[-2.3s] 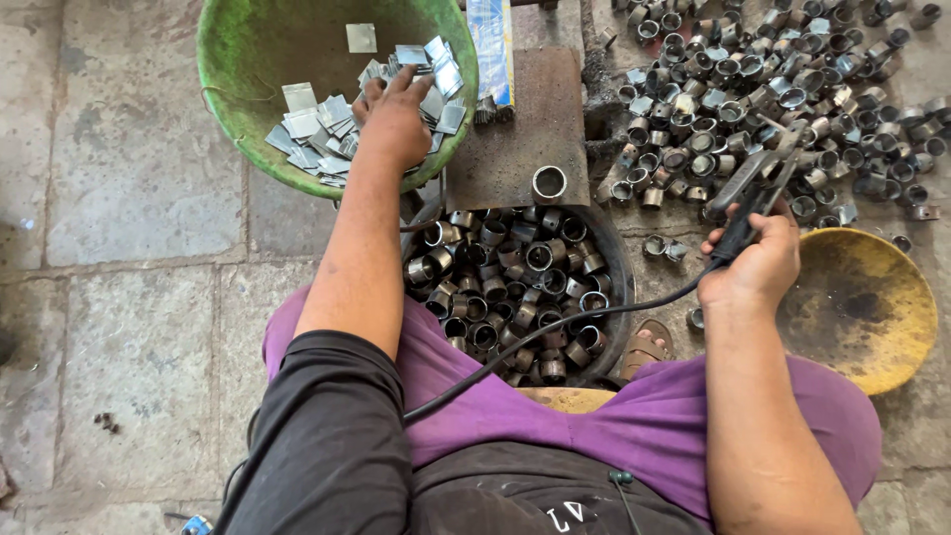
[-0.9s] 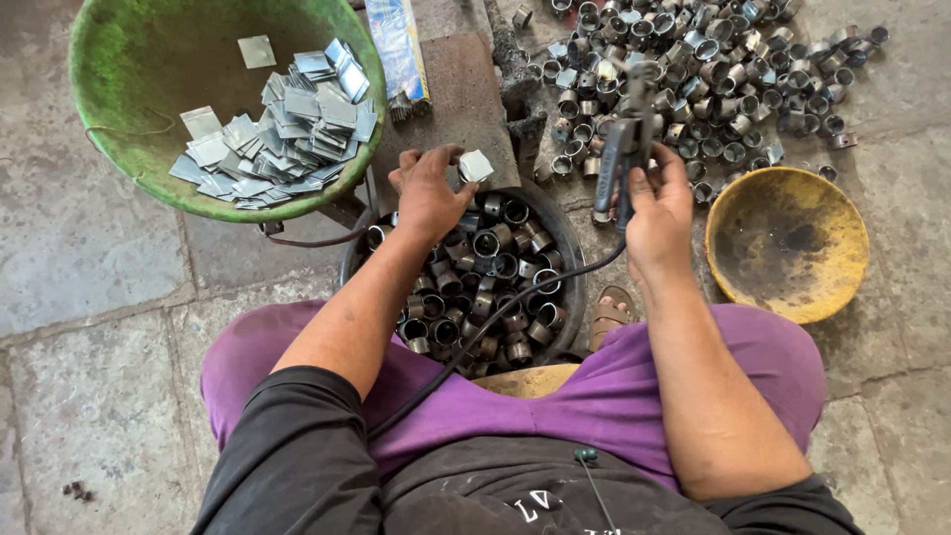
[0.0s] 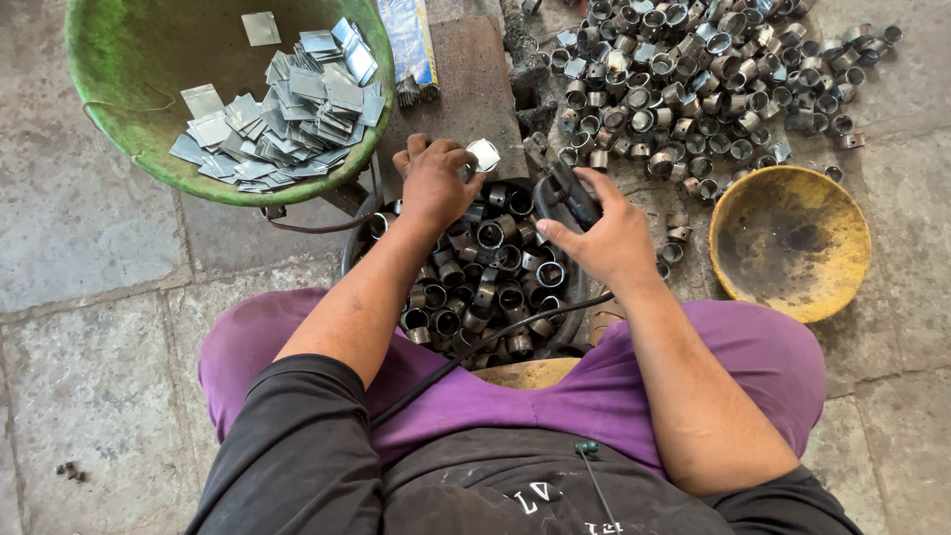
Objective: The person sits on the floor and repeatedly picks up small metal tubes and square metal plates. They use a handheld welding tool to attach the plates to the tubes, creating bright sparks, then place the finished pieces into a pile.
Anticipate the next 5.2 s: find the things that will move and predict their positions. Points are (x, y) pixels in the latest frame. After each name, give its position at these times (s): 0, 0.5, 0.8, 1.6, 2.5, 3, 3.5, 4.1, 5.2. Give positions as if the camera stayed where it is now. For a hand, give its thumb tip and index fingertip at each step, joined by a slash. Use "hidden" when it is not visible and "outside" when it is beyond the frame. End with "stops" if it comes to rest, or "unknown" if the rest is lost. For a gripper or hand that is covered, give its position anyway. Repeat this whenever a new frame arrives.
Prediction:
black welding electrode holder: (565, 186) (554, 196) (550, 194) (546, 198) (552, 193) (521, 194) (497, 218) hidden (549, 190)
left hand: (481, 179)/(472, 166) (481, 176)/(472, 165) (480, 175)/(472, 164) (485, 181)/(473, 162) (476, 182)/(466, 165) (442, 117)/(427, 94) (409, 86)/(395, 72) (405, 88)/(393, 69) (421, 101)/(411, 85)
right hand: (537, 227)/(580, 173) (527, 232)/(564, 179) (523, 231)/(563, 176) (518, 232)/(558, 181) (527, 224)/(559, 182) (527, 230)/(536, 183) (510, 247)/(506, 210) (514, 239)/(518, 197) (547, 212)/(561, 182)

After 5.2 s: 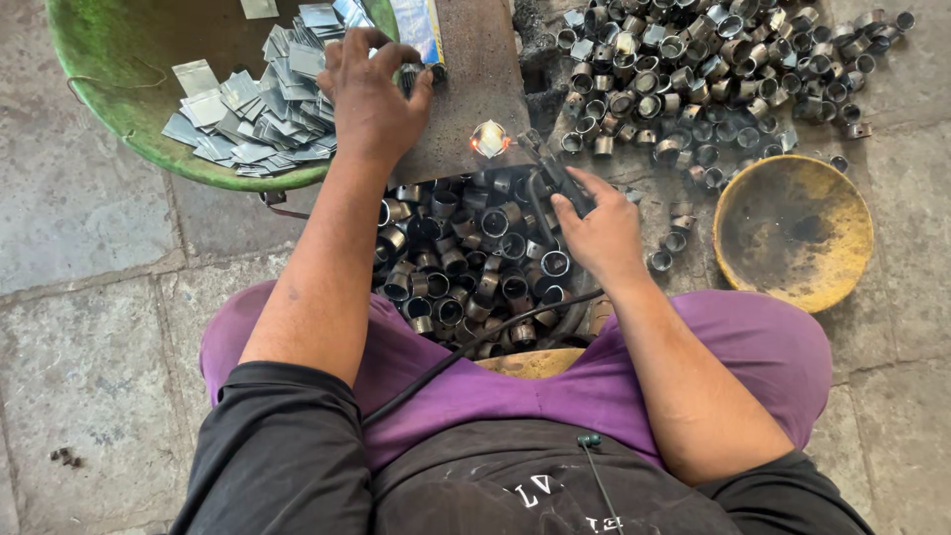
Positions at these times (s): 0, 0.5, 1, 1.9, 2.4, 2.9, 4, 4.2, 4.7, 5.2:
black welding electrode holder: (557, 178) (558, 181) (619, 148) (661, 135) (740, 148) (714, 142) (701, 141) (701, 142) (689, 144) (686, 143)
short metal tube: (489, 143) (489, 143) (489, 143) (504, 222) hidden hidden hidden hidden hidden hidden
square metal plate: (489, 138) (489, 138) (489, 138) (506, 218) hidden hidden hidden hidden hidden hidden
left hand: (426, 81)/(416, 63) (428, 80)/(416, 64) (478, 164)/(487, 89) (502, 233)/(543, 174) (415, 270)/(408, 259) (435, 223)/(418, 215) (492, 143)/(487, 120) (489, 143)/(483, 123) (342, 98)/(355, 62) (325, 105)/(345, 89)
right hand: (555, 201)/(570, 170) (557, 203)/(566, 174) (620, 159)/(624, 142) (667, 144)/(667, 130) (758, 147)/(729, 158) (720, 155)/(710, 149) (709, 150)/(704, 142) (709, 154)/(702, 147) (699, 154)/(695, 148) (694, 154)/(686, 152)

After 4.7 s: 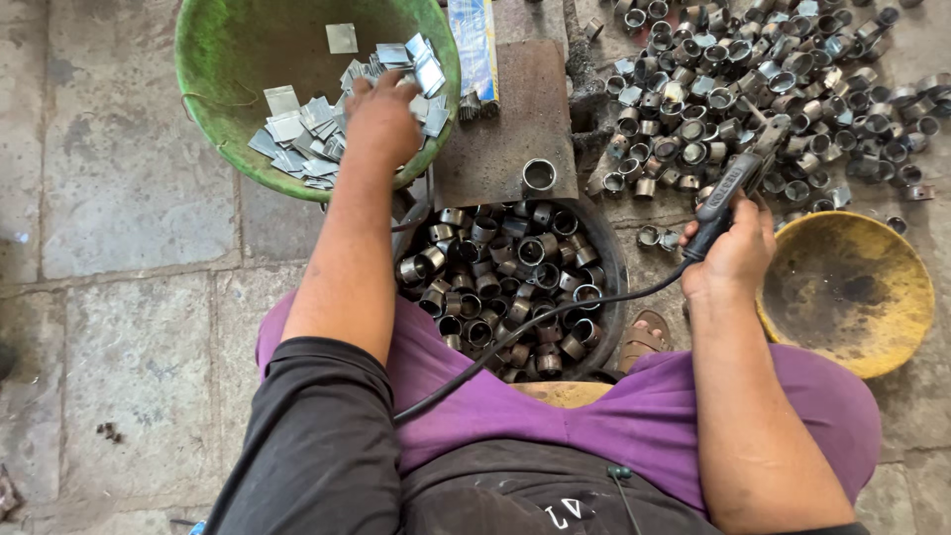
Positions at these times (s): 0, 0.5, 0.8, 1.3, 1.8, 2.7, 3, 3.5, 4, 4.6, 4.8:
black welding electrode holder: (733, 186) (729, 185) (732, 182) (706, 186) (684, 178) (596, 214) (594, 214) (593, 214) (632, 204) (547, 234) (553, 231)
square metal plate: hidden hidden (411, 98) (543, 169) (545, 168) (542, 167) (543, 168) (546, 169) stops
left hand: (405, 122)/(420, 91) (389, 128)/(408, 115) (408, 119)/(401, 84) (540, 189)/(532, 159) (541, 194)/(531, 152) (540, 192)/(530, 182) (539, 198)/(530, 181) (529, 198)/(526, 175) (525, 154)/(519, 110) (483, 80)/(465, 46) (484, 82)/(466, 50)
right hand: (742, 196)/(738, 190) (737, 196)/(729, 193) (737, 195)/(731, 190) (718, 193)/(710, 186) (670, 193)/(692, 179) (570, 255)/(614, 203) (568, 254)/(611, 201) (568, 255)/(606, 205) (607, 216)/(646, 184) (557, 265)/(561, 225) (561, 260)/(565, 222)

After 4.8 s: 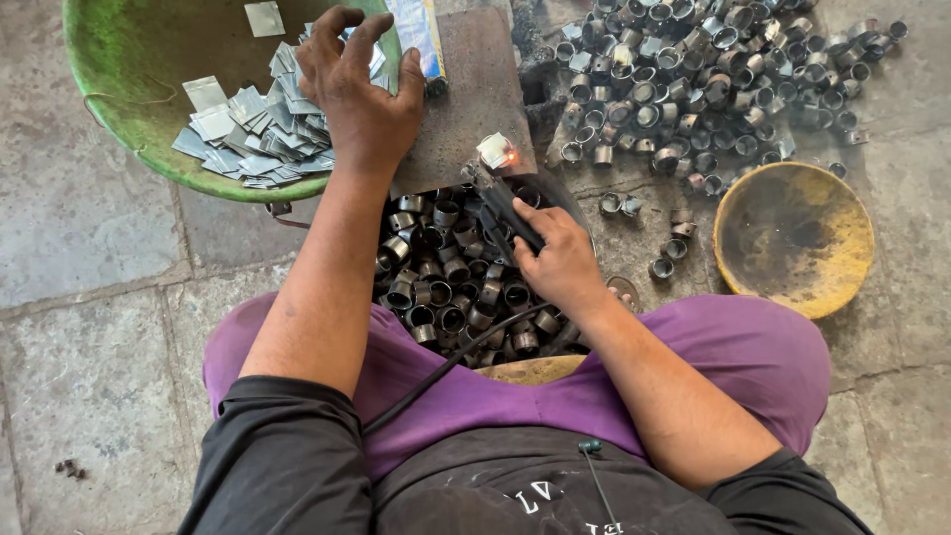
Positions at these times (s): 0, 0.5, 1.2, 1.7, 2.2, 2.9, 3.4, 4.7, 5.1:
black welding electrode holder: (505, 213) (505, 218) (578, 149) (641, 163) (673, 144) (722, 148) (716, 147) (695, 146) (675, 151)
short metal tube: hidden hidden hidden hidden hidden hidden (526, 201) (492, 155) (492, 155)
square metal plate: hidden hidden hidden hidden hidden hidden hidden (353, 86) (496, 151)
left hand: (413, 60)/(388, 26) (413, 64)/(388, 28) (429, 78)/(405, 26) (503, 168)/(512, 101) (499, 192)/(495, 141) (476, 268)/(471, 252) (518, 200)/(524, 196) (374, 97)/(356, 72) (489, 169)/(479, 138)
right hand: (517, 241)/(516, 202) (518, 239)/(516, 201) (577, 192)/(601, 149) (640, 179)/(657, 151) (669, 166)/(680, 142) (726, 167)/(732, 149) (712, 168)/(723, 142) (703, 166)/(702, 154) (688, 159)/(682, 151)

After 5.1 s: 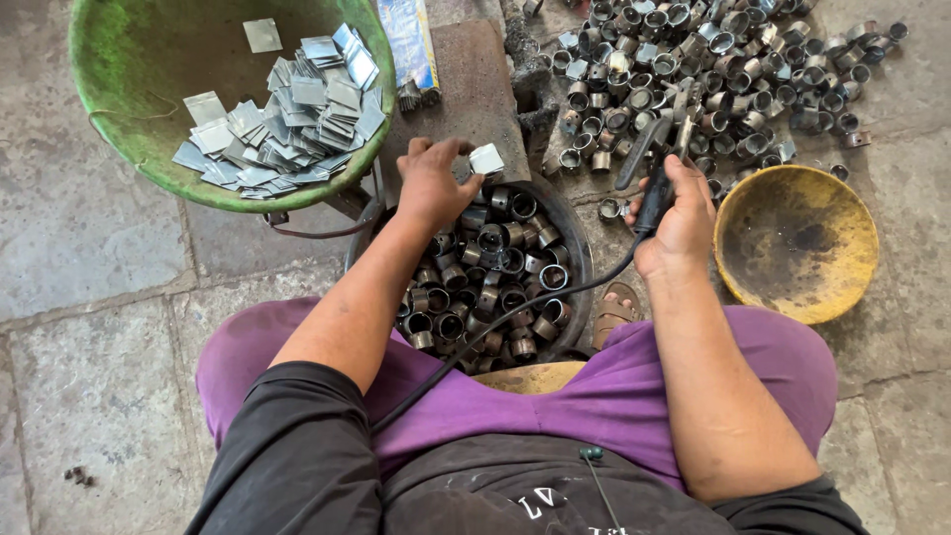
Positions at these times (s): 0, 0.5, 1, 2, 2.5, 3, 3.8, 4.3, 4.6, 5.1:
black welding electrode holder: (663, 156) (655, 157) (653, 157) (606, 164) (551, 182) (541, 182) stops
square metal plate: (462, 168) (459, 168) (296, 81) (283, 73) stops
left hand: (480, 177)/(470, 147) (475, 177)/(463, 142) (326, 105)/(292, 71) (476, 178)/(470, 163) (476, 176)/(471, 167) (469, 175)/(467, 166) (468, 172)/(467, 166) (475, 179)/(468, 167) (475, 181)/(470, 164) (472, 190)/(467, 162)
right hand: (676, 163)/(671, 156) (667, 163)/(662, 155) (662, 163)/(659, 158) (590, 178)/(617, 154) (526, 220)/(573, 170) (516, 222)/(560, 169) (513, 228)/(555, 174) (512, 228)/(553, 176) stops

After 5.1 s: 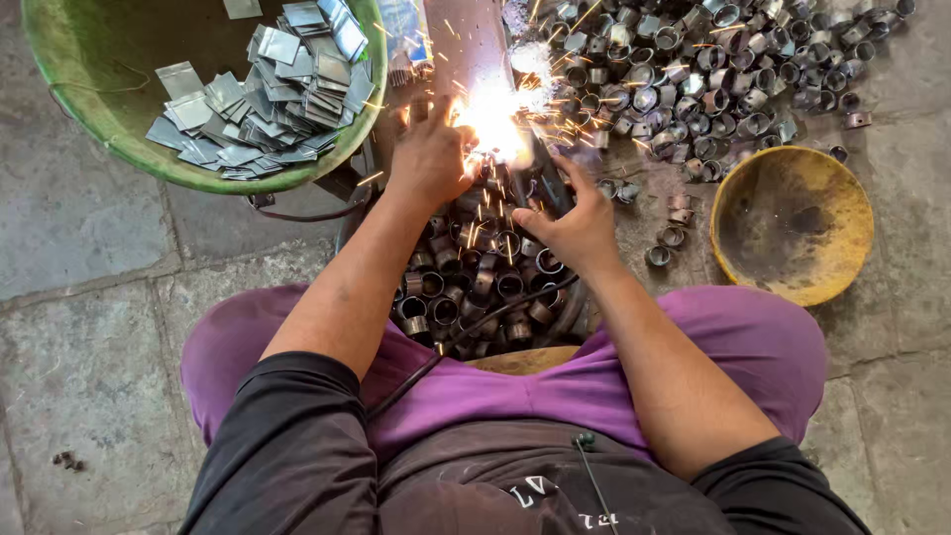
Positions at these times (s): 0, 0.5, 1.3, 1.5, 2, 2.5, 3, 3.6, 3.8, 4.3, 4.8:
black welding electrode holder: (542, 174) (567, 164) (514, 202) (514, 201) (515, 195) (514, 195) (522, 206) (563, 176) (611, 132) (464, 248) (691, 142)
left hand: (473, 173)/(469, 143) (469, 173)/(460, 145) (364, 17)/outside (363, 19)/outside (367, 18)/outside (371, 23)/outside (375, 23)/(358, 12) (411, 53)/(392, 22) (435, 74)/(420, 44) outside outside/(277, 24)
right hand: (519, 214)/(552, 164) (544, 187)/(579, 147) (534, 231)/(529, 200) (534, 227)/(530, 198) (534, 223)/(531, 195) (534, 221)/(531, 192) (525, 213)/(534, 187) (556, 192)/(568, 156) (600, 166)/(609, 129) (497, 266)/(482, 231) (671, 156)/(681, 151)

